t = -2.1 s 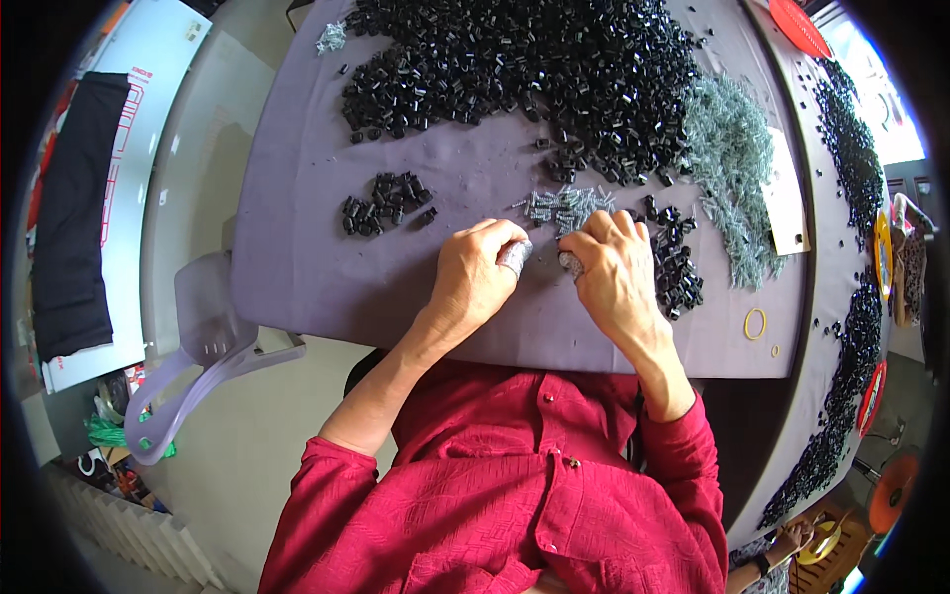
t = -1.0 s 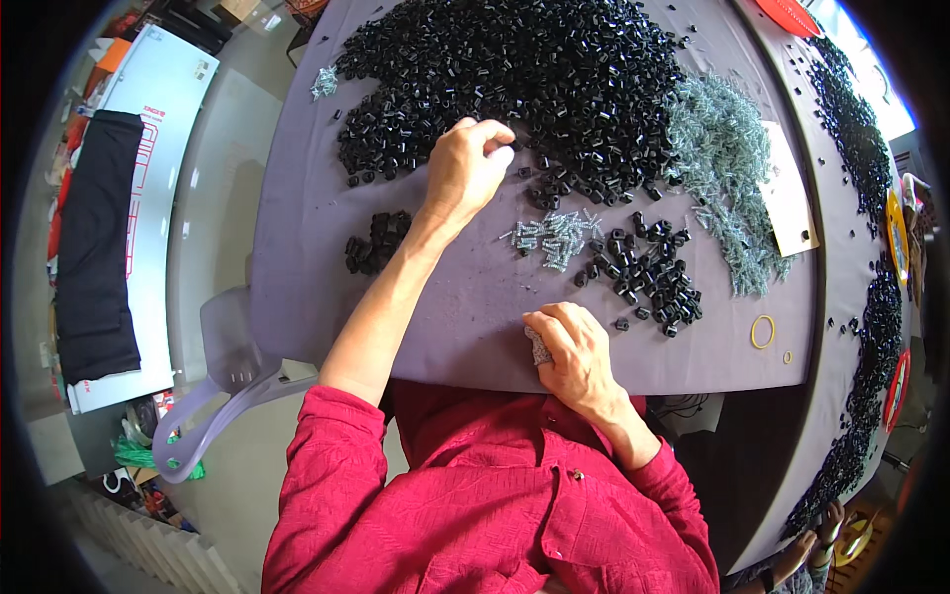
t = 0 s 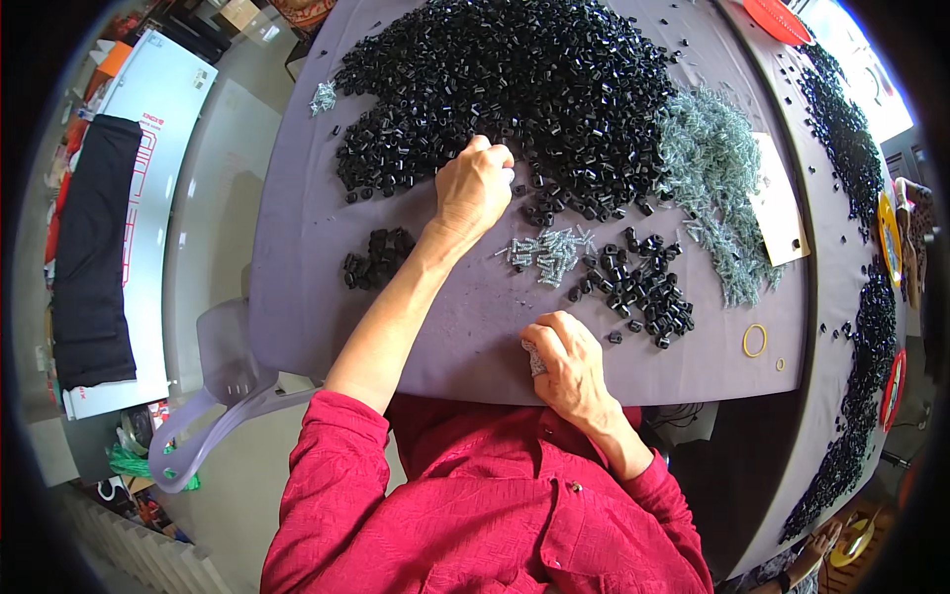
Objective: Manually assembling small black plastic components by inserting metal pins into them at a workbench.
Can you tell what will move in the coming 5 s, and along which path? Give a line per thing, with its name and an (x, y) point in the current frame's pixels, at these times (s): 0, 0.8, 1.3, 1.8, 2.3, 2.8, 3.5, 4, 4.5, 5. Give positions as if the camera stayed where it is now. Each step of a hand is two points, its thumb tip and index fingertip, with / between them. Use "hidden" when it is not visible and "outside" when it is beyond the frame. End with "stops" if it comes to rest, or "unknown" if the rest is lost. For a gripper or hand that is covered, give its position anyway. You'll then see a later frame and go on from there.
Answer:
small black plastic piece: hidden (529, 307) (534, 315) (531, 319) (514, 312) (470, 296) (483, 294) (486, 296) (507, 281) (528, 291)
small black plastic cap: hidden hidden hidden hidden hidden hidden hidden hidden (524, 291) (546, 288)
thin grey pin: hidden hidden hidden (538, 317) (523, 308) (486, 295) (496, 294) hidden hidden hidden
left hand: (508, 173)/(505, 167) (512, 301)/(525, 287) (517, 309)/(528, 299) (521, 319)/(530, 309) (510, 315)/(519, 305) (464, 299)/(468, 286) (475, 297)/(480, 286) (478, 299)/(481, 286) (494, 281)/(500, 268) (516, 294)/(520, 278)
right hand: (543, 362)/(527, 335) (549, 339)/(542, 319) (550, 333)/(549, 308) (555, 339)/(543, 313) (542, 325)/(528, 302) (535, 256)/(516, 246) (548, 216)/(548, 216) (540, 213)/(538, 196) (537, 306)/(523, 280) (549, 299)/(550, 279)

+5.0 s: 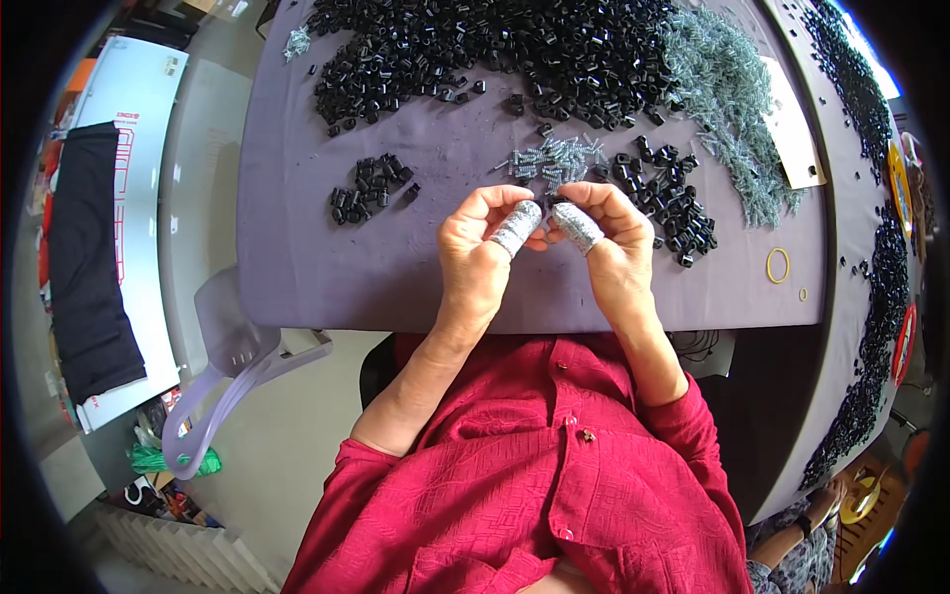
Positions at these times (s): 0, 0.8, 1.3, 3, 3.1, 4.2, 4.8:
small black plastic piece: (536, 202) (534, 224) hidden (404, 210) stops
small black plastic cap: (555, 200) (546, 221) hidden (413, 213) stops
left hand: (523, 209)/(525, 190) (522, 232)/(534, 218) (526, 246)/(532, 242) (471, 219)/(464, 214) (494, 229)/(490, 220) (546, 200)/(555, 185) (469, 84)/(464, 78)
right hand: (560, 212)/(559, 190) (552, 238)/(550, 218) (557, 264)/(536, 232) (505, 165)/(505, 155) (512, 165)/(510, 153) (615, 254)/(601, 218) (613, 253)/(599, 220)

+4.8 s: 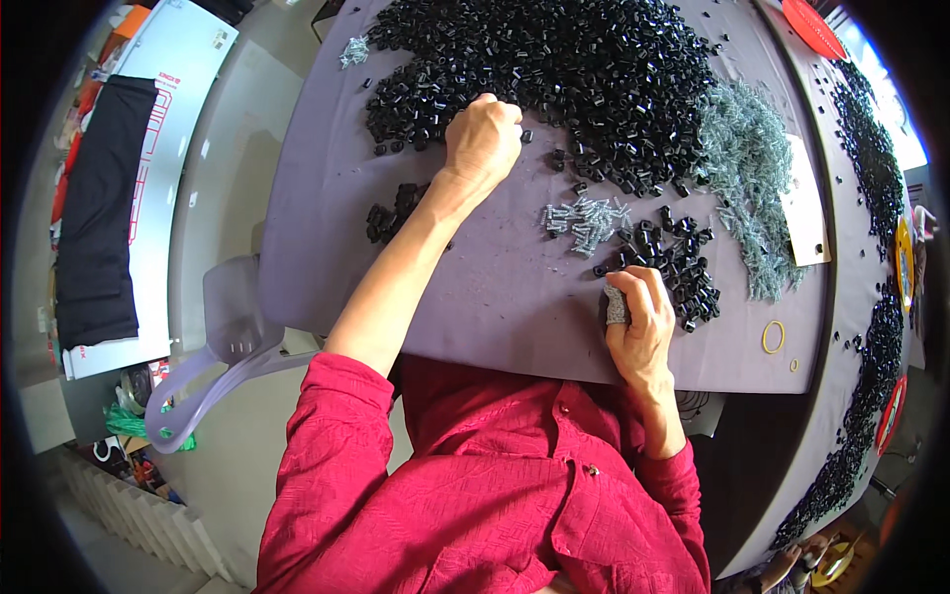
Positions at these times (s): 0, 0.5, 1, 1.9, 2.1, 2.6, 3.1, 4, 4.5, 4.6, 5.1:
small black plastic cap: hidden hidden hidden (600, 268) (601, 268) (584, 279) (577, 286) (571, 277) hidden hidden hidden
left hand: (515, 128)/(511, 121) (501, 124)/(501, 118) (560, 268)/(572, 261) (550, 284)/(558, 279) (557, 283)/(565, 278) (549, 271)/(558, 264) (552, 280)/(561, 270) (551, 278)/(564, 267) (556, 293)/(569, 286) (553, 292)/(565, 280) (551, 287)/(567, 272)
right hand: (624, 310)/(616, 278) (627, 311)/(621, 275) (592, 308)/(590, 280) (625, 301)/(617, 275) (629, 288)/(614, 260) (609, 306)/(589, 273) (593, 306)/(578, 283) (576, 293)/(573, 277) (578, 320)/(573, 285) (577, 318)/(569, 282) (584, 304)/(567, 284)

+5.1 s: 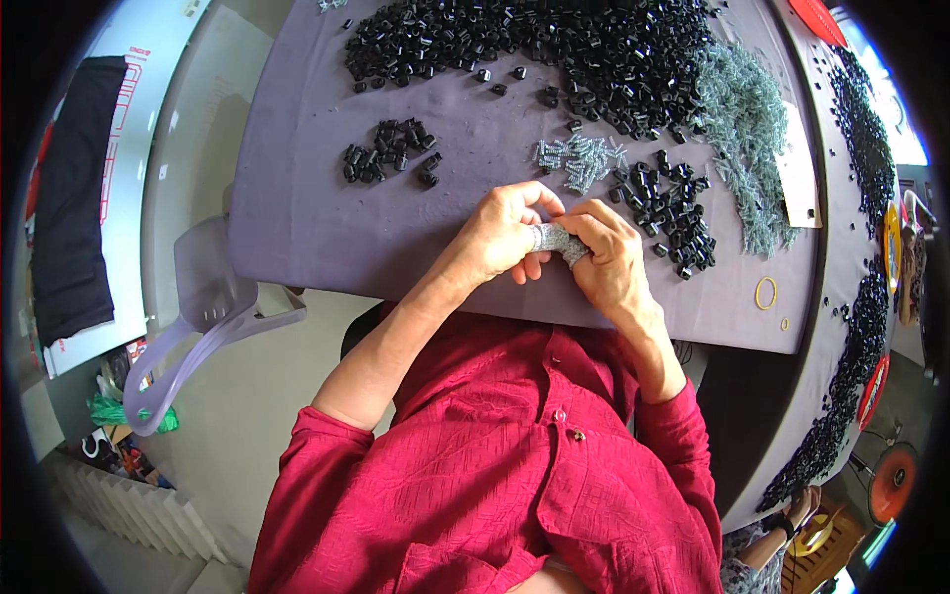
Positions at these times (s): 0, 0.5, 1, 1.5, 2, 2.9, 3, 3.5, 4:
small black plastic piece: hidden hidden hidden hidden hidden (527, 164) (529, 168) (545, 202) (538, 209)
left hand: (542, 229)/(559, 213) (541, 232)/(557, 226) (437, 167)/(434, 160) (452, 118)/(448, 113) (477, 68)/(470, 63) (515, 166)/(528, 159) (515, 174)/(529, 168) (525, 195)/(540, 186) (522, 205)/(530, 195)
right hand: (577, 247)/(560, 225) (577, 237)/(568, 223) (555, 168)/(549, 156) (557, 166)/(560, 153) (534, 176)/(534, 178) (570, 204)/(567, 183) (564, 215)/(565, 197) (555, 221)/(552, 204) (550, 223)/(559, 203)

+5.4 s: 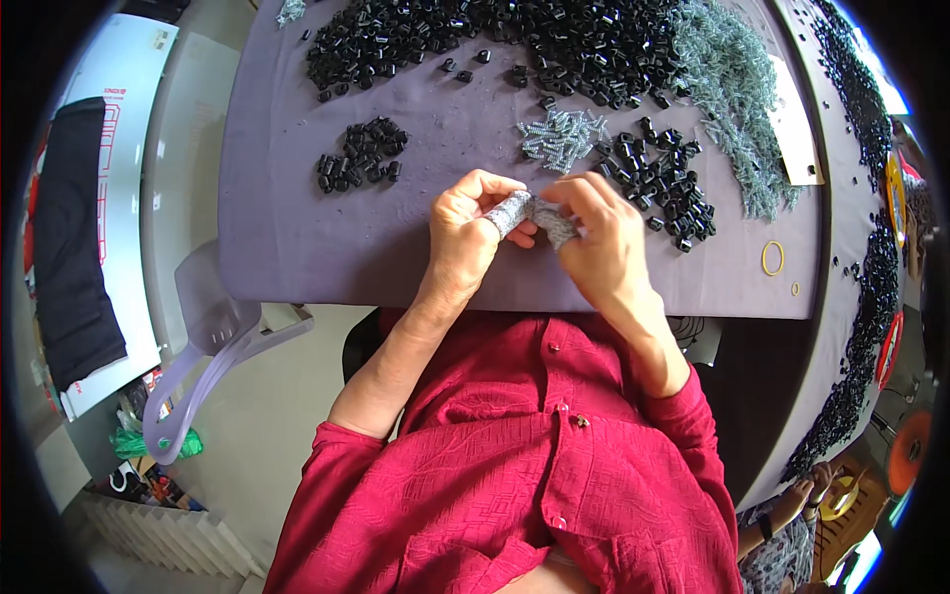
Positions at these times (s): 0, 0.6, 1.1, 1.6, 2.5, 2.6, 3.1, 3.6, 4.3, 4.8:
small black plastic cap: hidden (585, 193) (566, 183) (545, 191) hidden hidden hidden hidden hidden hidden
left hand: (517, 196)/(522, 188) (518, 191)/(525, 179) (515, 190)/(519, 178) (519, 195)/(526, 184) (533, 222)/(542, 215) (526, 227)/(538, 224) (533, 214)/(534, 216) (531, 216)/(530, 222) (530, 233)/(539, 219) (398, 135)/(395, 137)
right hand: (561, 220)/(549, 195) (598, 202)/(597, 186) (564, 197)/(562, 173) (551, 203)/(549, 183) (554, 249)/(546, 216) (556, 248)/(543, 214) (562, 232)/(546, 208) (561, 237)/(549, 216) (567, 238)/(558, 223) (535, 235)/(518, 216)

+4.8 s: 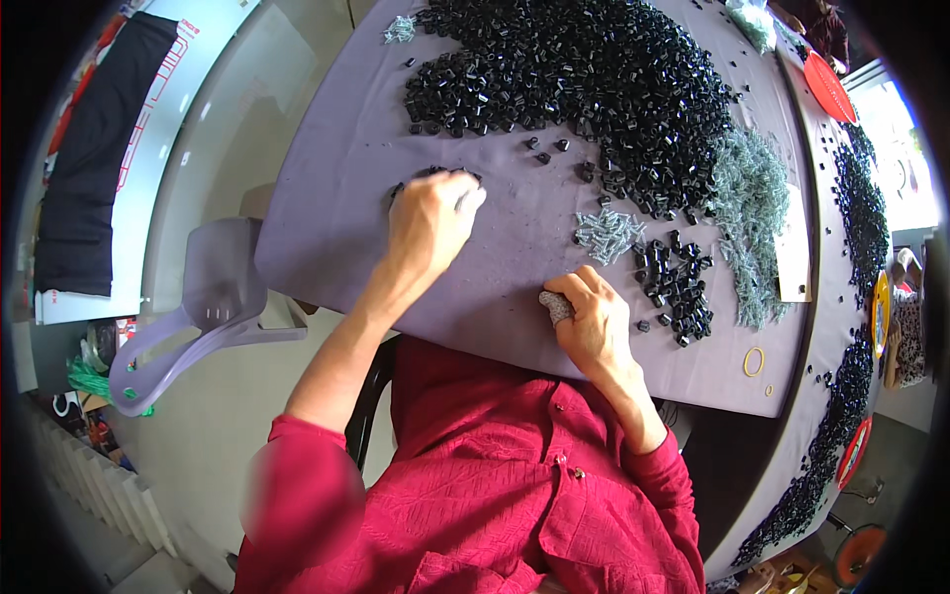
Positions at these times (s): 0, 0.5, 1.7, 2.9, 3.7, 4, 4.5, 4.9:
small black plastic piece: hidden hidden (568, 263) (596, 242) (592, 250) (591, 256) (588, 284) (577, 309)
left hand: (473, 189)/(469, 189) (515, 128)/(507, 125) (562, 266)/(569, 260) (584, 245)/(593, 238) (578, 249)/(590, 244) (579, 257)/(593, 250) (573, 286)/(588, 282) (562, 303)/(579, 300)
right hand: (563, 307)/(555, 288) (573, 318)/(565, 297) (622, 287)/(613, 254) (606, 270)/(609, 235) (608, 279)/(601, 253) (613, 281)/(603, 256) (603, 307)/(602, 280) (577, 334)/(591, 306)

